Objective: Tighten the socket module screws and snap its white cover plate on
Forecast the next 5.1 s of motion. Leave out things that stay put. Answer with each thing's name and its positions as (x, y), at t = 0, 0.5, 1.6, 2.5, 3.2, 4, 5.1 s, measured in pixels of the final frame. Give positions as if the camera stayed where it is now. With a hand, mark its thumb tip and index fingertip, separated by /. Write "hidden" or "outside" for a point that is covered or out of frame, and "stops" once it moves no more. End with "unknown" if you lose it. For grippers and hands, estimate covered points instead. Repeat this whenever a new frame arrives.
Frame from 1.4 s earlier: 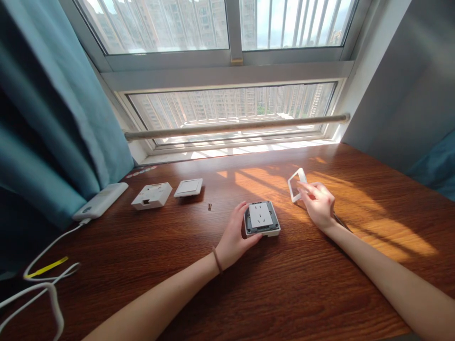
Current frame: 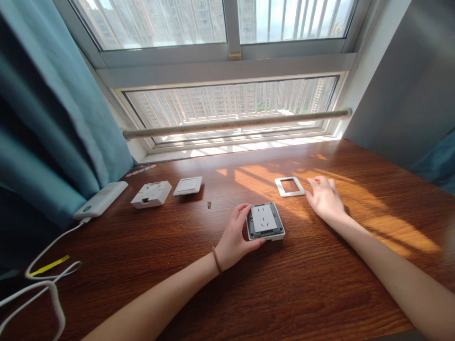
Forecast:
yellow and gray screwdriver: (332, 201) (331, 191) (287, 169) (288, 178) (287, 176) (286, 172) (280, 172)
right hand: (306, 191)/(306, 184) (318, 171)/(323, 176) (289, 174)/(293, 171) (288, 192)/(289, 178) (289, 181)/(285, 166) (293, 173)/(289, 160) (290, 176)/(291, 159)

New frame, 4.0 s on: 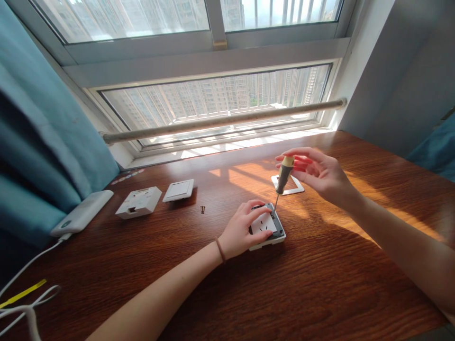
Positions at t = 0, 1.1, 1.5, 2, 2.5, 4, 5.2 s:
yellow and gray screwdriver: (282, 186) (282, 185) (284, 185) (284, 186) (283, 185) (291, 191) (283, 188)
right hand: (291, 173)/(285, 158) (287, 176)/(288, 157) (290, 176)/(291, 157) (288, 178)/(287, 153) (291, 174)/(291, 150) (284, 196)/(292, 181) (287, 187)/(281, 162)

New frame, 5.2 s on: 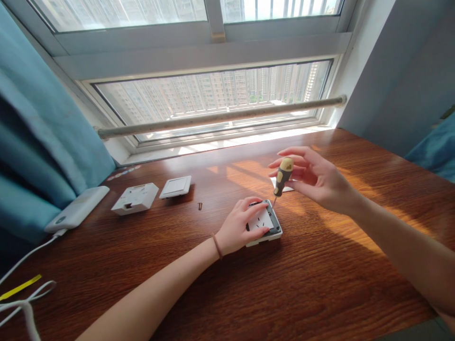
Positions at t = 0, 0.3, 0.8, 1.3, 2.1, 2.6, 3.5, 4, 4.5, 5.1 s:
right hand: (284, 184)/(278, 158) (282, 184)/(275, 159) (282, 185)/(282, 157) (281, 181)/(286, 161) (286, 179)/(281, 158) (282, 181)/(285, 167) (281, 181)/(281, 161) (282, 182)/(280, 163) (282, 183)/(279, 159) (288, 180)/(281, 153)

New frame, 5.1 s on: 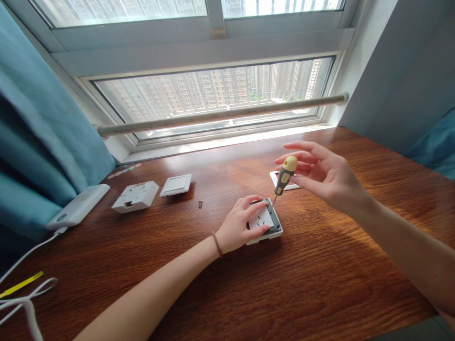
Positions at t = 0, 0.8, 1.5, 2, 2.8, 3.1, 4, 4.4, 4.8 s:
yellow and gray screwdriver: (282, 183) (287, 186) (287, 183) (286, 183) (288, 181) (294, 184) (290, 179) (286, 182) (289, 188)
right hand: (289, 178)/(282, 151) (282, 179)/(283, 160) (285, 183)/(282, 162) (288, 179)/(289, 162) (292, 175)/(292, 148) (283, 180)/(288, 159) (293, 174)/(292, 156) (291, 175)/(286, 157) (289, 197)/(286, 186)

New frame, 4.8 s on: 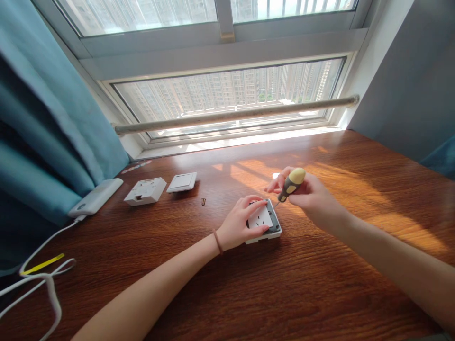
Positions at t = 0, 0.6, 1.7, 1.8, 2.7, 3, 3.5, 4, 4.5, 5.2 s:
yellow and gray screwdriver: (287, 190) (294, 188) (281, 202) (281, 202) (282, 198) (288, 201) (287, 207) (287, 206) (286, 206) (283, 186)
small dark screw: hidden hidden hidden hidden (268, 208) (264, 201) (227, 189) (215, 196) (204, 202) (204, 202)
left hand: (268, 229)/(270, 204) (268, 229)/(270, 204) (267, 231)/(270, 207) (266, 231)/(271, 207) (266, 231)/(270, 206) (264, 220)/(264, 203) (228, 193)/(225, 200) (210, 205)/(207, 209) (207, 204)/(198, 205) (241, 218)/(238, 210)
right hand: (287, 200)/(284, 189) (279, 203)/(280, 203) (275, 215)/(279, 218) (276, 215)/(279, 218) (270, 211)/(272, 211) (266, 204)/(268, 203) (264, 196)/(264, 195) (264, 201)/(265, 201) (263, 205)/(263, 205) (277, 175)/(280, 179)

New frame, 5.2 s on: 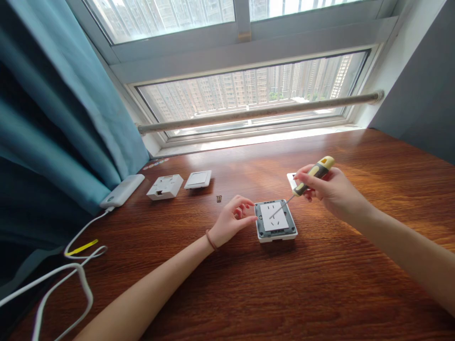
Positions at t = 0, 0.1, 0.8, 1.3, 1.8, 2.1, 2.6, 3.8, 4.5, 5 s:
yellow and gray screwdriver: (304, 186) (297, 182) (281, 187) (281, 188) (277, 191) (273, 189) (276, 189) (270, 191) stops
left hand: (257, 216)/(253, 208) (264, 225)/(259, 209) (264, 229)/(260, 211) stops
right hand: (298, 174)/(300, 178) (288, 181)/(292, 174) (273, 185)/(282, 179) (273, 191)/(283, 180) (272, 200)/(279, 183) (275, 196)/(275, 163) (277, 187)/(275, 169) (278, 186)/(271, 171) (272, 197)/(276, 172) (279, 189)/(269, 170)

